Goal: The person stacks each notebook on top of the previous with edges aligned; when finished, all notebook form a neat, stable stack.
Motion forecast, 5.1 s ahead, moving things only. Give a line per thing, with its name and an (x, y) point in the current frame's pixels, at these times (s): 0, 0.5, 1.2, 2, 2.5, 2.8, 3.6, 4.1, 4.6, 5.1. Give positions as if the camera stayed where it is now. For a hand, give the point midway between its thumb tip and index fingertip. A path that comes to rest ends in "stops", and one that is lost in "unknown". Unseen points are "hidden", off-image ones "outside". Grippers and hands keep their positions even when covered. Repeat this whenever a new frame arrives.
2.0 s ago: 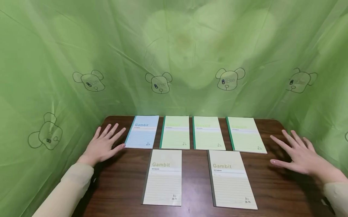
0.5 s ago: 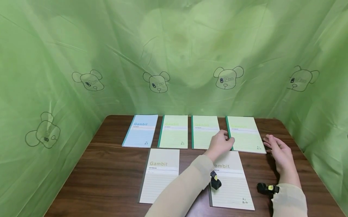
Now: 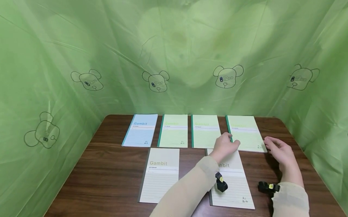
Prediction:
light green notebook: (246, 133) (246, 134) (241, 128) (212, 121) (206, 127) (206, 130) stops
left hand: (235, 138) (235, 139) (227, 133) (196, 128) (191, 133) (191, 136) stops
right hand: (268, 139) (264, 143) (257, 139) (226, 132) (220, 135) (219, 138) stops

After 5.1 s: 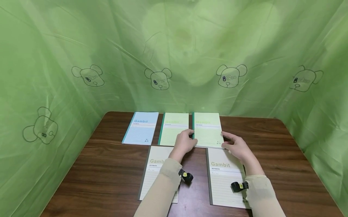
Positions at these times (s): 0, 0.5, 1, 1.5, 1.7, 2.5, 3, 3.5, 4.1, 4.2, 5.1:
beige notebook with gray spine: (228, 176) (228, 176) (228, 176) (228, 176) (228, 176) (229, 177) (229, 178) (226, 174) (221, 167) (221, 166) (215, 141)
left hand: (194, 135) (196, 134) (196, 145) (198, 155) (202, 159) (209, 166) (208, 165) (208, 160) (204, 157) (203, 155) (197, 137)
right hand: (222, 139) (227, 137) (241, 151) (251, 163) (249, 166) (243, 167) (243, 168) (242, 167) (238, 159) (237, 158) (232, 138)

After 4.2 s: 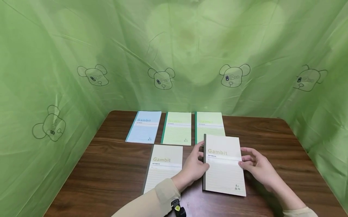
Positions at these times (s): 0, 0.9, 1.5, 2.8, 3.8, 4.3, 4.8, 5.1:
beige notebook with gray spine: (223, 165) (218, 140) (215, 121) (212, 123) (211, 127) stops
left hand: (206, 154) (200, 136) (198, 119) (196, 123) (196, 127) stops
right hand: (240, 157) (235, 137) (231, 120) (225, 124) (223, 128) stops

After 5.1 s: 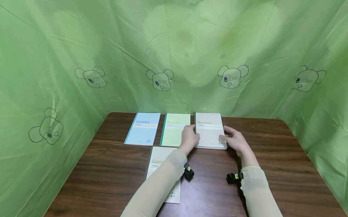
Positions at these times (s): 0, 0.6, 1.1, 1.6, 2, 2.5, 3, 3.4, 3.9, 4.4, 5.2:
beige notebook with gray spine: (157, 160) (157, 160) (157, 160) (157, 160) (157, 160) (157, 160) (162, 174) (164, 174) (163, 169) (164, 166) (169, 158)
left hand: (195, 130) (190, 129) (173, 139) (150, 147) (144, 155) (145, 159) (148, 164) (147, 165) (147, 161) (146, 158) (150, 150)
right hand: (222, 131) (216, 126) (199, 142) (189, 163) (186, 168) (182, 169) (178, 169) (179, 169) (178, 168) (178, 165) (183, 155)

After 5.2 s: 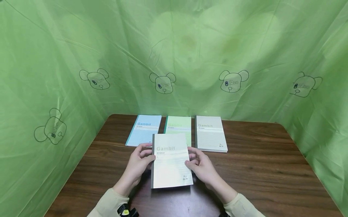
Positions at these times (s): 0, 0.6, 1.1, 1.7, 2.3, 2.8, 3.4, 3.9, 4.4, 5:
beige notebook with gray spine: (171, 160) (176, 146) (179, 130) (183, 121) (179, 124) (178, 127) (177, 130) stops
left hand: (152, 151) (159, 137) (163, 120) (167, 119) (165, 123) (163, 127) (163, 130) (162, 131) (162, 132) (163, 134)
right hand: (185, 156) (191, 146) (194, 129) (197, 122) (194, 129) (192, 131) (190, 133) (191, 134) (190, 135) (189, 138)

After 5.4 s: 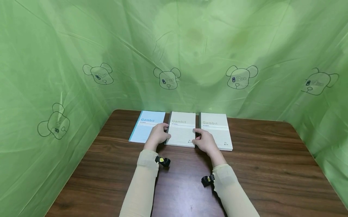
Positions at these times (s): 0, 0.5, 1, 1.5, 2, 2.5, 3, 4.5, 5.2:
left hand: (167, 131) (168, 130) (168, 126) (162, 124) (136, 126) (129, 123) (132, 126) (130, 130) (131, 127)
right hand: (193, 136) (193, 136) (191, 131) (186, 130) (164, 132) (159, 127) (159, 130) (156, 131) (158, 129)

